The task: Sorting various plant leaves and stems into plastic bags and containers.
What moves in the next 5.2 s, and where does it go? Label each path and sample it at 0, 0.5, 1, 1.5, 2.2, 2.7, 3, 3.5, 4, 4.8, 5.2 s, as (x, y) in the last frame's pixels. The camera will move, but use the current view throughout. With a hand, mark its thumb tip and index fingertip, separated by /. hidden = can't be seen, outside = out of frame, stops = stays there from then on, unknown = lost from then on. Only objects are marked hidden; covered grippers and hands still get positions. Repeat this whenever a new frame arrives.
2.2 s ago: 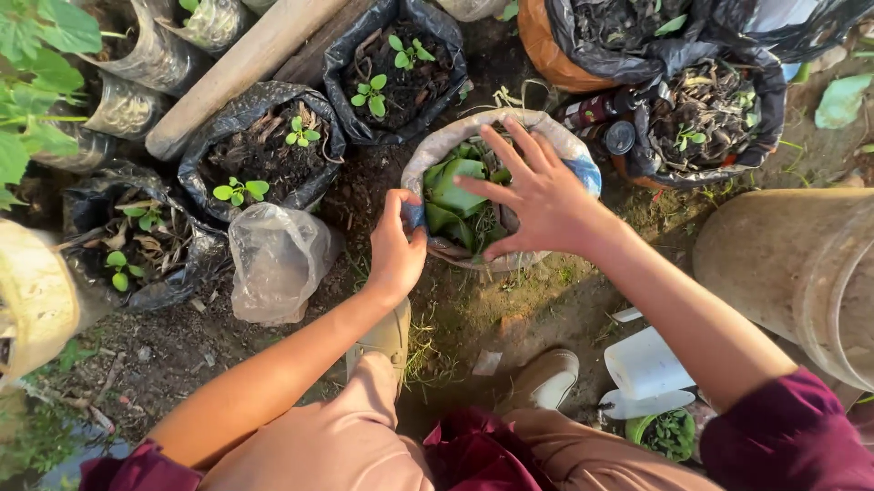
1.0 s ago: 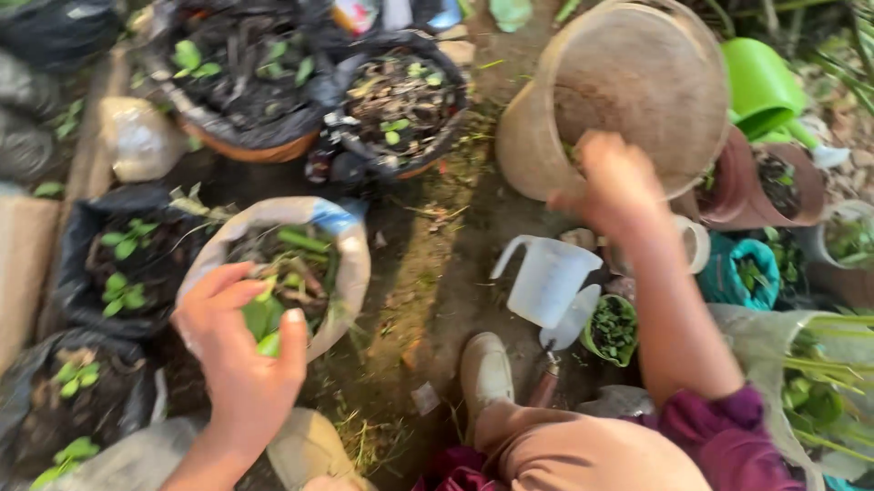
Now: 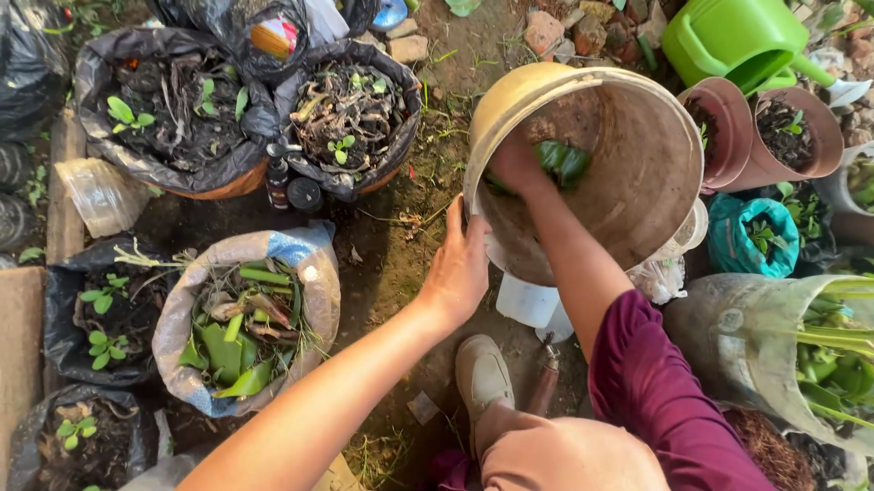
beige plastic bucket: (584, 172) (584, 172) (594, 171) (593, 166) (591, 155) (588, 142) stops
bunch of green leaves and stalks: (553, 164) (541, 158) (542, 158) (552, 159) (530, 154) (584, 123) (591, 161) (170, 424) (200, 399) (184, 406) (230, 378)
left hand: (478, 247)/(482, 218) (488, 247)/(487, 226) (494, 250)/(501, 224) (497, 250)/(507, 225) (511, 235)/(512, 211) (472, 208)/(473, 154) (245, 263)/(208, 214) (205, 375)/(202, 357) (205, 394)/(200, 376) (188, 331)/(171, 298) (202, 314)/(209, 297)
right hand: (484, 139)/(490, 117) (518, 189)/(561, 145) (548, 167)/(557, 144) (506, 166)/(521, 142) (512, 156)/(523, 132) (578, 120)/(586, 91) (615, 168)/(605, 132) (229, 426)/(198, 378) (229, 387)/(218, 356) (203, 372)/(174, 364) (253, 345)/(216, 332)

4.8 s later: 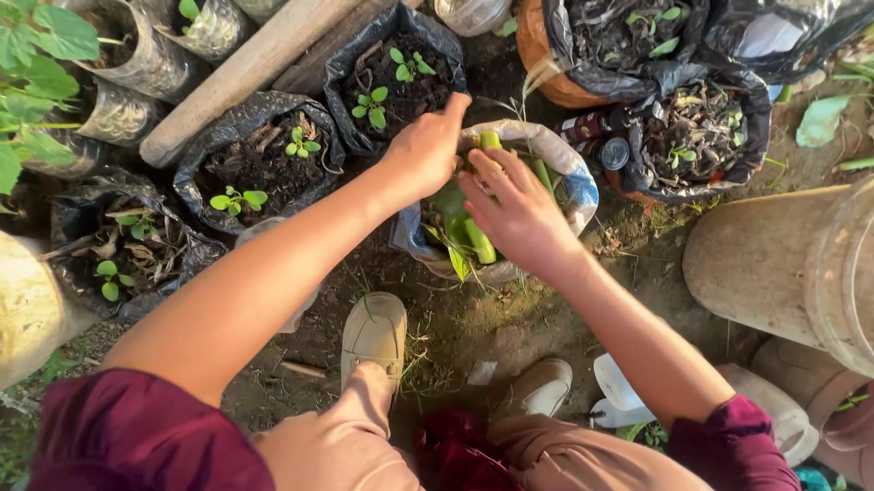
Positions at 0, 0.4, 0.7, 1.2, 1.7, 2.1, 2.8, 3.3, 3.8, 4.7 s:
beige plastic bucket: (787, 266) (787, 266) (787, 266) (810, 243) (758, 296) (754, 291) (753, 280) (773, 284) (777, 283) (775, 246)
bunch of cut green stems: hidden hidden hidden hidden (751, 276) (745, 273) (719, 239) (695, 247) (762, 249) outside
left hand: (442, 149)/(455, 109) (458, 143)/(472, 134) (464, 160)/(473, 146) (607, 116)/(611, 59) (702, 287)/(702, 207) (676, 296)/(705, 231) (682, 295)/(704, 233) (688, 302)/(707, 238) (694, 311)/(703, 244) (717, 284)/(677, 249)
right hand: (480, 200)/(474, 174) (497, 207)/(479, 171) (498, 208)/(482, 178) (837, 268)/(834, 262) (676, 326)/(680, 314) (687, 233)/(692, 215) (673, 229)/(725, 238) (679, 221)/(690, 221) (667, 216)/(682, 222) outside

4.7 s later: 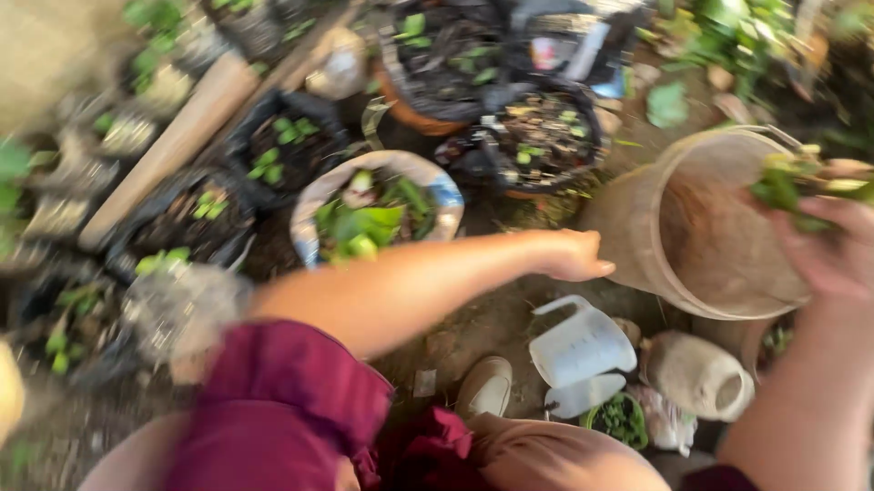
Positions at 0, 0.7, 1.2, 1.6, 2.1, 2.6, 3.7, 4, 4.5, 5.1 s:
bunch of cut green stems: (806, 184) (348, 112) (188, 187) (137, 230) (119, 260) (126, 270) (170, 259) (166, 256) (170, 252) (165, 248)
black plastic grow bag with seedlings: (184, 225) (184, 225) (184, 225) (186, 270) (208, 266) (195, 263) (146, 274) (125, 265) stops
left hand: (609, 261)/(578, 239) (231, 192)/(232, 184) (115, 289)/(126, 275) (98, 294)/(115, 280) (135, 293)/(134, 269) (156, 293)/(145, 289) (128, 296)/(130, 267) (127, 287)/(114, 237) (152, 272)/(155, 254) (166, 292)/(156, 273)
right hand: (803, 209)/(823, 187) (360, 140)/(346, 111) (210, 209)/(195, 181) (156, 249)/(139, 225) (148, 284)/(127, 266) (155, 289)/(117, 262) (187, 238)/(161, 226) (189, 222)/(160, 216) (193, 249)/(148, 220) (197, 249)/(188, 240)

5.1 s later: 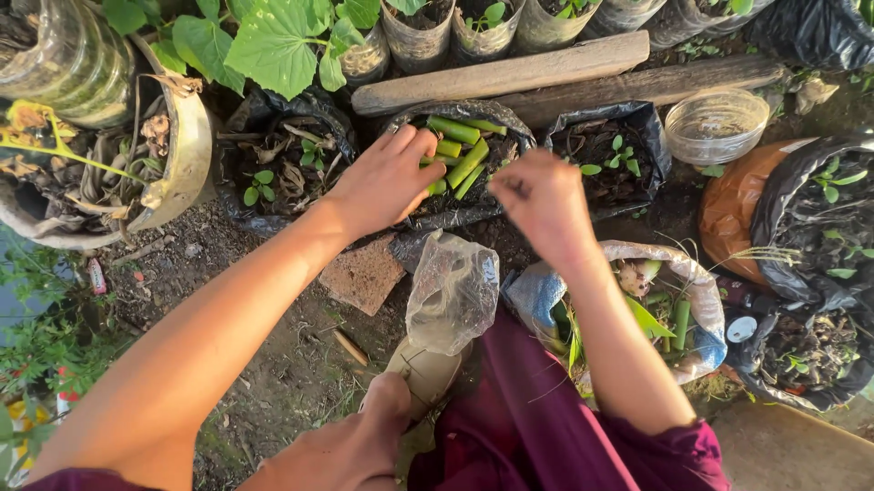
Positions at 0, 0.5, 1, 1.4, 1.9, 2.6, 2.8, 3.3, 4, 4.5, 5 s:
bunch of cut green stems: (457, 153) (447, 142) (439, 143) (448, 151) (450, 153) (453, 160) stops
clear plastic bag: (452, 291) (452, 291) (452, 291) (452, 291) (469, 318) (458, 298) (464, 305) (467, 311) (465, 306) (453, 305) (453, 305)
left hand: (425, 192)/(431, 169) (407, 168)/(411, 153) (403, 218)/(420, 134) (410, 195)/(428, 148) (415, 193)/(422, 156) (433, 236)/(450, 218) (438, 237)/(459, 217) (430, 243)/(453, 222) (426, 234)/(437, 218) (411, 241)/(437, 217) (413, 225)/(431, 206)
right hand: (496, 185)/(498, 173) (447, 183)/(447, 171) (456, 178)/(454, 170) (468, 202)/(472, 193) (463, 255)/(443, 239) (518, 202)/(524, 200) (500, 203)/(524, 194) (509, 200)/(530, 192) (506, 198)/(527, 192) (529, 180)/(523, 162) (560, 194)/(540, 169)

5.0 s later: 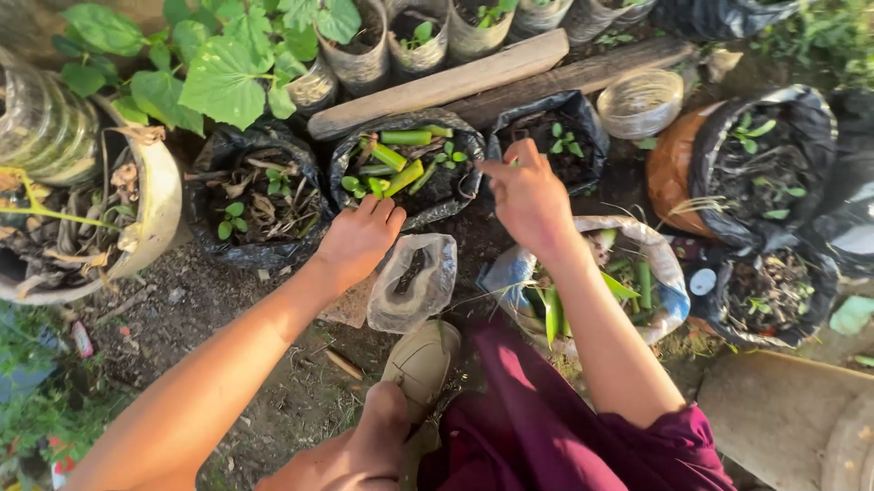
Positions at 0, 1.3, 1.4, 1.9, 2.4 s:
black plastic grow bag with seedlings: (406, 166) (412, 170) (410, 172) (408, 177) (411, 188)
left hand: (378, 236)/(391, 215) (355, 205)/(360, 204) (352, 206)/(358, 206) (335, 178)/(329, 178) (347, 165)/(347, 160)
right hand: (503, 186)/(481, 166) (487, 180)/(477, 181) (484, 183)/(480, 182) (483, 148)/(487, 140) (445, 136)/(446, 130)

